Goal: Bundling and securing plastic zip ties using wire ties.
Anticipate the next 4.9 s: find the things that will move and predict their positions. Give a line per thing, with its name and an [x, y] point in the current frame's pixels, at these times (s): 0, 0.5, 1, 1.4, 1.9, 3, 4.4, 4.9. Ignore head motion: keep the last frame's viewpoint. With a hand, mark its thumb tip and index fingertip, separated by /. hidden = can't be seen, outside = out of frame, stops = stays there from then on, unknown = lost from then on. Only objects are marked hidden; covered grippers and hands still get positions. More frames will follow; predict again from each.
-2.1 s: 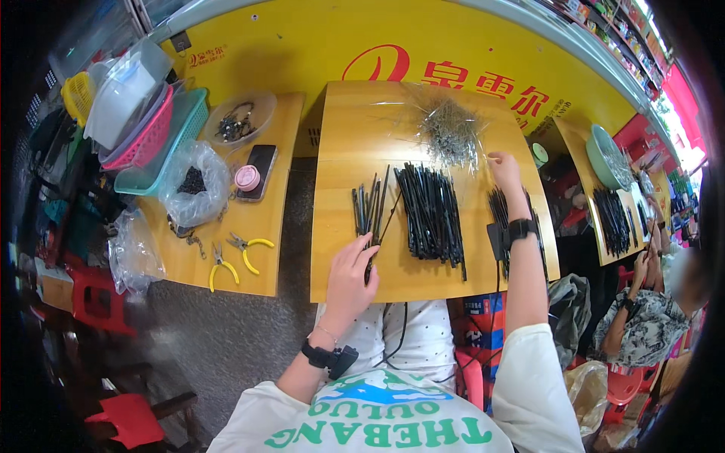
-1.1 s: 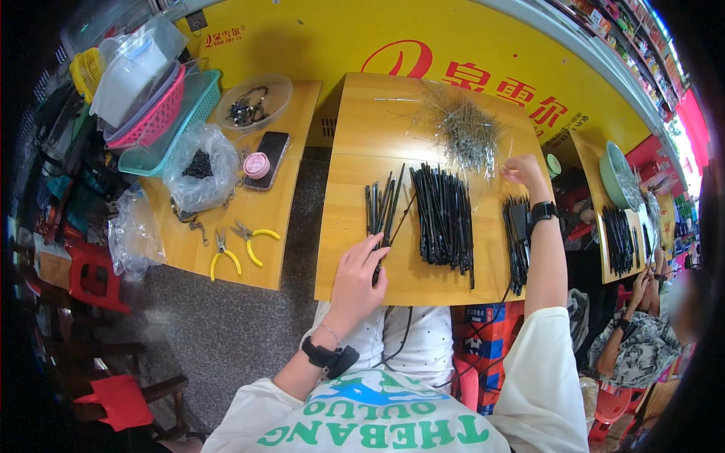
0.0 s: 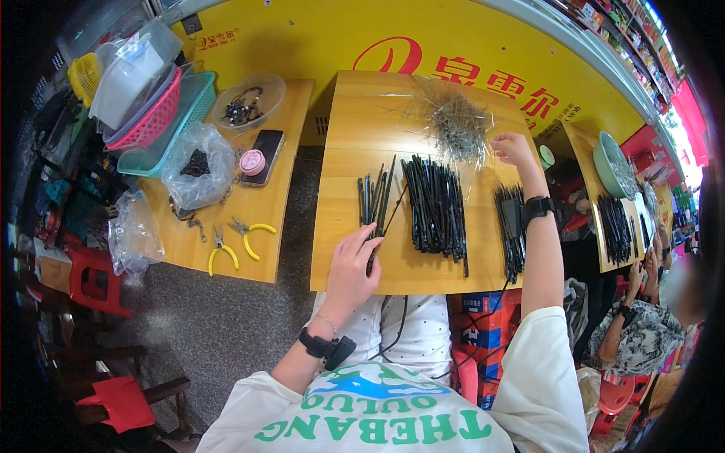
black plastic zip tie pair: hidden hidden hidden hidden hidden [373, 209] [472, 254] [449, 237]
thin silver wire tie: [494, 147] [489, 149] [489, 146] [491, 146] [482, 143] [451, 244] [447, 275] [456, 251]
right hand: [492, 143]/[493, 142] [491, 142]/[490, 141] [491, 143]/[489, 142] [492, 145]/[491, 144] [483, 146]/[480, 143] [465, 265]/[457, 260] [451, 275]/[446, 266] [460, 274]/[455, 264]

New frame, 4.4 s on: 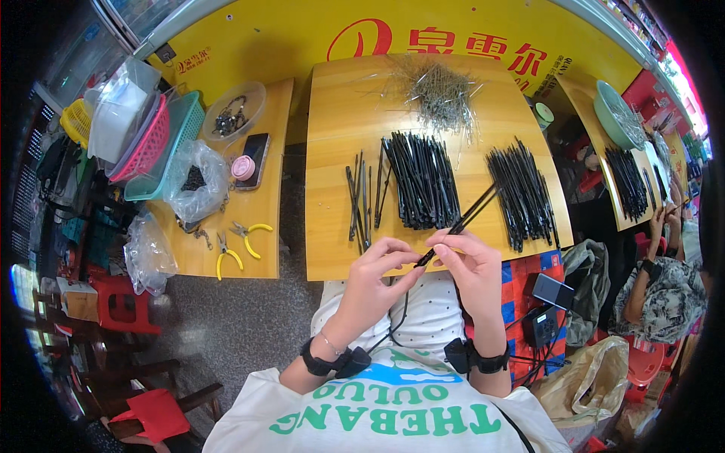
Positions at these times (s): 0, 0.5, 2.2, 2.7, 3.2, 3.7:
black plastic zip tie pair: [459, 224] [436, 209] [440, 231] [444, 232] [400, 197] [399, 197]
thin silver wire tie: [434, 249] [438, 223] [416, 213] [416, 211] [418, 192] [428, 196]
left hand: [415, 269]/[416, 255] [405, 262]/[401, 252] [415, 275]/[413, 268] [418, 277]/[412, 268] [401, 256]/[395, 243] [401, 254]/[394, 240]
right hand: [438, 249]/[431, 240] [446, 247]/[440, 237] [422, 205]/[420, 211] [420, 204]/[419, 209] [426, 194]/[430, 194] [438, 191]/[437, 189]

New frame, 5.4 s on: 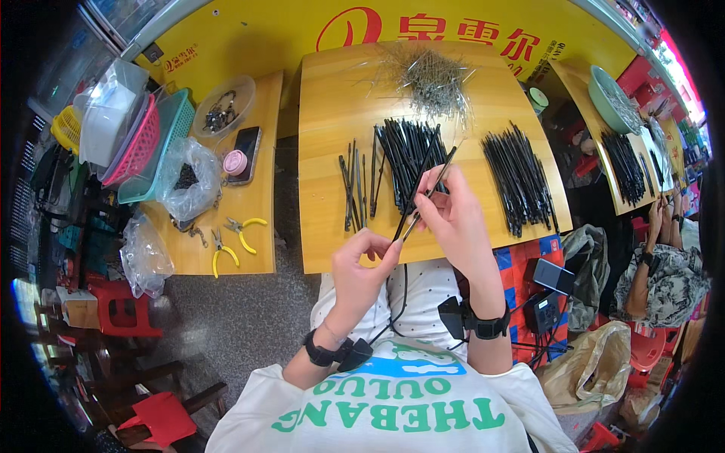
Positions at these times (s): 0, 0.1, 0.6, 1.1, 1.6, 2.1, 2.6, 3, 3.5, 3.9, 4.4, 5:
black plastic zip tie pair: [424, 195] [423, 195] [419, 180] [548, 160] [533, 177] hidden hidden hidden hidden hidden hidden hidden
black plastic zip tie pair: hidden hidden hidden [353, 176] [353, 176] [347, 179] [346, 175] [348, 174] [349, 174] [348, 173] [362, 175] [379, 190]
thin silver wire tie: hidden hidden hidden hidden hidden hidden [467, 111] [467, 121] [469, 130] [471, 139] [475, 155] [444, 173]
left hand: [396, 245]/[389, 251] [396, 246]/[388, 254] [398, 245]/[394, 240] [363, 236]/[360, 223] [356, 240]/[343, 225] [346, 222]/[339, 216] [343, 224]/[339, 219] [343, 223]/[340, 219] [344, 225]/[340, 219] [341, 223]/[338, 218] [356, 232]/[359, 223] [380, 249]/[379, 235]
right hand: [417, 199]/[429, 188] [417, 200]/[428, 191] [409, 209]/[405, 208] [545, 176]/[548, 169] [524, 179]/[532, 171] [482, 153]/[488, 147] [466, 131]/[469, 128] [471, 139]/[480, 128] [473, 169]/[485, 155] [479, 188]/[488, 182] [456, 207]/[455, 202] [405, 225]/[405, 218]

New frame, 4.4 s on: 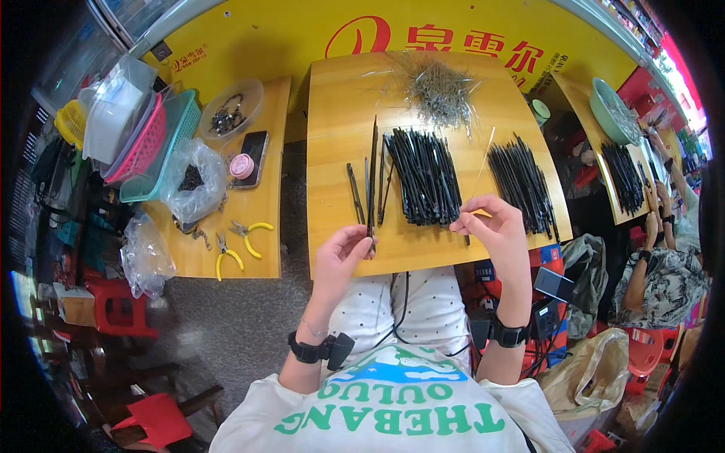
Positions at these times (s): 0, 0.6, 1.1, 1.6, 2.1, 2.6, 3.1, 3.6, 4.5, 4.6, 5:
black plastic zip tie pair: [373, 183] [390, 198] [412, 200] [418, 203] [421, 208] [401, 207] [369, 202] [417, 198] [399, 210] [403, 209] [405, 209]
thin silver wire tie: [483, 166] [454, 183] [411, 219] [409, 216] [410, 219] [427, 187] [411, 209] [415, 204] [397, 231] stops
left hand: [365, 239]/[367, 230] [388, 256]/[386, 243] [391, 256]/[392, 246] unknown
right hand: [463, 216]/[463, 211] [415, 233]/[415, 226] [414, 221]/[414, 215] [409, 221]/[405, 216] [407, 225]/[403, 218] [412, 216]/[411, 212] [413, 215]/[416, 208] [416, 213]/[419, 201] [401, 226]/[404, 222] stops

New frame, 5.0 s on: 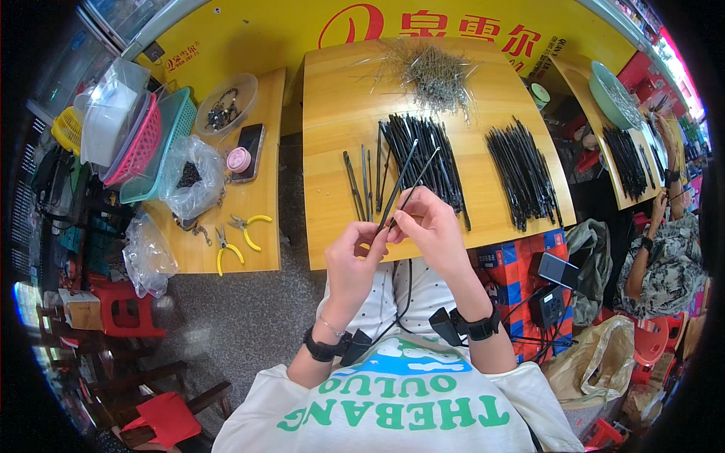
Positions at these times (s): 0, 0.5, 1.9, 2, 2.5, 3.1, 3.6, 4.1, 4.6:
black plastic zip tie pair: [401, 195] [400, 194] [532, 167] [532, 167] hidden hidden hidden hidden hidden
black plastic zip tie pair: [353, 188] [353, 188] [353, 188] [353, 188] [346, 191] [351, 200] [353, 204] [356, 189] [350, 188]
thin silver wire tie: hidden hidden hidden hidden hidden hidden hidden [471, 107] [490, 77]
left hand: [384, 234]/[379, 231] [384, 233]/[381, 227] [362, 242]/[351, 229] [364, 241]/[350, 228] [365, 238]/[356, 237] [354, 239]/[347, 230] [352, 239]/[343, 234] [352, 232]/[342, 233] [351, 229]/[340, 234]
right hand: [397, 213]/[402, 212] [395, 215]/[395, 211] [523, 177]/[531, 167] [522, 178]/[530, 167] [507, 168]/[516, 158] [478, 172]/[484, 165] [480, 104]/[481, 103] [471, 105]/[470, 100] [478, 88]/[481, 83]

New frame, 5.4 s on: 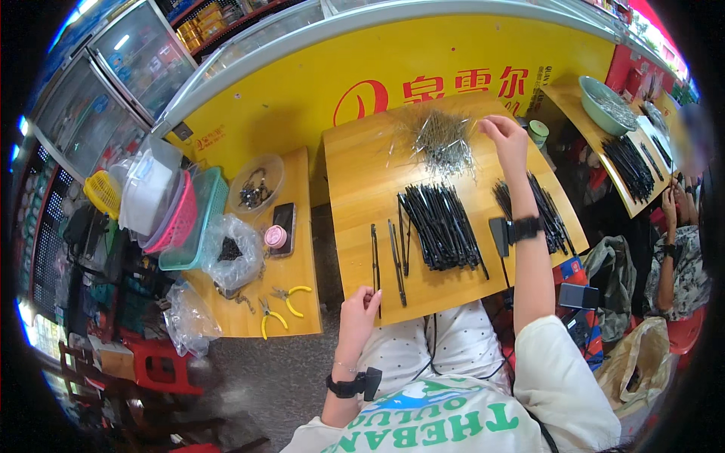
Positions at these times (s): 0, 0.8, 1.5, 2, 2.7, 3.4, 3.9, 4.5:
black plastic zip tie pair: [375, 265] [467, 373] [481, 359] [468, 351] [451, 341] [495, 333] [492, 330] [452, 318]
thin silver wire tie: [472, 128] [521, 360] [514, 335] [518, 346] [504, 362] [540, 363] [541, 370] [537, 331]
left hand: [380, 294]/[374, 296] [396, 375]/[400, 375] [456, 414]/[449, 389] [475, 400]/[481, 377] [448, 370]/[439, 358] [459, 369]/[453, 356] [465, 371]/[457, 361] [449, 376]/[444, 368]
right hand: [485, 123]/[484, 122] [506, 372]/[492, 337] [480, 385]/[506, 348] [495, 397]/[515, 373] [482, 389]/[494, 375] [489, 384]/[483, 378] [496, 391]/[486, 383] [501, 360]/[496, 343]

